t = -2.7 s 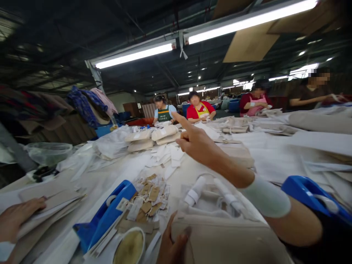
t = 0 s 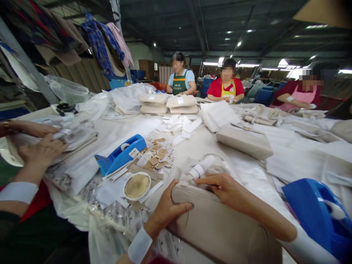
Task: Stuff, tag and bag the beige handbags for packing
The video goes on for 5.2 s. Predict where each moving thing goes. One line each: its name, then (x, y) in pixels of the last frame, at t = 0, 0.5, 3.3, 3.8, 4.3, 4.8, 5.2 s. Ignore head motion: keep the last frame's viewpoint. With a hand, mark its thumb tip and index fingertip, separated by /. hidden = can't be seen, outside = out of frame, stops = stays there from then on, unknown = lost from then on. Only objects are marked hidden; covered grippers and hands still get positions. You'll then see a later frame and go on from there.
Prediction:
beige handbag with wrapped handles: (223, 220) (219, 223) (222, 210) (224, 219) (224, 219) (223, 225) (214, 228)
left hand: (190, 206)/(183, 185) (191, 207)/(185, 188) (189, 197)/(183, 179) (190, 200)/(186, 182) (193, 199)/(187, 180) (199, 202)/(195, 188) (201, 201)/(198, 192)
right hand: (211, 188)/(192, 185) (216, 194)/(203, 203) (257, 191)/(253, 198) (248, 169)/(241, 171) (263, 227)/(258, 188) (254, 218)/(262, 196) (219, 206)/(217, 188)

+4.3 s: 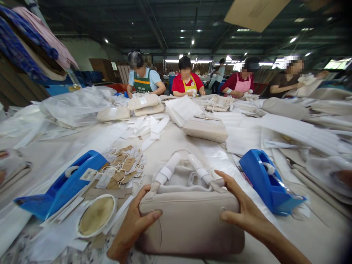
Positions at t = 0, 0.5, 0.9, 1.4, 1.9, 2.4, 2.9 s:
beige handbag with wrapped handles: (191, 216) (194, 221) (184, 230) (166, 239) (173, 226) (188, 223) (181, 211)
left hand: (159, 209)/(154, 188) (165, 210)/(163, 194) (169, 206)/(167, 197) (149, 241)/(155, 220) (156, 233)/(154, 198) (161, 210)/(160, 193) (146, 200)/(139, 182)
right hand: (221, 211)/(217, 173) (218, 201)/(223, 178) (186, 204)/(183, 187) (169, 217)/(170, 200) (169, 207)/(169, 196) (191, 198)/(183, 181) (244, 254)/(235, 234)

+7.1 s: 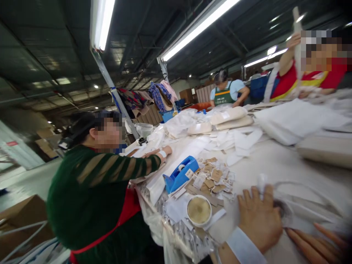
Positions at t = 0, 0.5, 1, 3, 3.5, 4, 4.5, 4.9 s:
beige handbag with wrapped handles: (291, 246) (295, 239) (295, 255) outside stops
brown hang tag with string: hidden hidden hidden hidden (213, 171) (246, 137) outside outside
left hand: (283, 213)/(270, 186) (287, 201)/(301, 191) (305, 201)/(315, 199) unknown

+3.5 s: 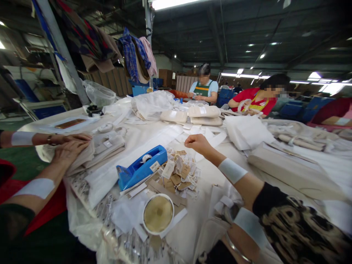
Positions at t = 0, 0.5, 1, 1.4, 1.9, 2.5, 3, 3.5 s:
brown hang tag with string: (185, 169) (232, 140) (323, 208) (325, 175) (294, 185) (271, 176) (278, 177) (293, 189)
right hand: (185, 141)/(186, 143) (242, 117)/(243, 119) (306, 173)/(309, 172) (333, 171)/(321, 164) (302, 167)/(291, 159) (270, 170)/(263, 158) (279, 170)/(266, 165) (283, 170)/(275, 172)

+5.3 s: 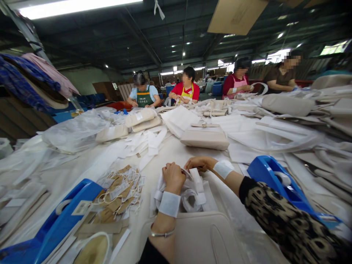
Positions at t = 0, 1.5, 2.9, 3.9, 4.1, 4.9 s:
brown hang tag with string: hidden (194, 153) (185, 161) (195, 153) (201, 157) hidden
left hand: (185, 171)/(183, 175) (181, 158)/(181, 162) (179, 158)/(177, 151) (189, 169)/(192, 168) (186, 170)/(189, 168) (180, 166)/(185, 165)

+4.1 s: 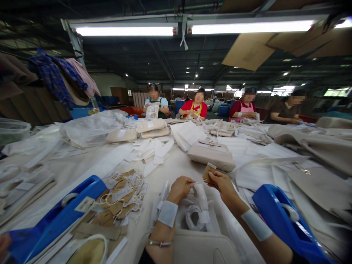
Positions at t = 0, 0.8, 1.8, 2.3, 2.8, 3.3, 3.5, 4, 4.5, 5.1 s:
brown hang tag with string: (209, 174) hidden (198, 181) (214, 190) hidden hidden hidden hidden hidden hidden
left hand: (192, 184)/(195, 183) (187, 179)/(192, 179) (189, 182)/(192, 181) (186, 178)/(191, 176) (180, 188)/(184, 186) (179, 189)/(182, 186) (180, 183)/(186, 173) (180, 176)/(183, 166) (168, 184)/(170, 170) (176, 188)/(177, 180)
right hand: (208, 173)/(209, 175) (194, 190)/(190, 188) (195, 177)/(193, 178) (208, 179)/(203, 181) (190, 185)/(190, 184) unknown

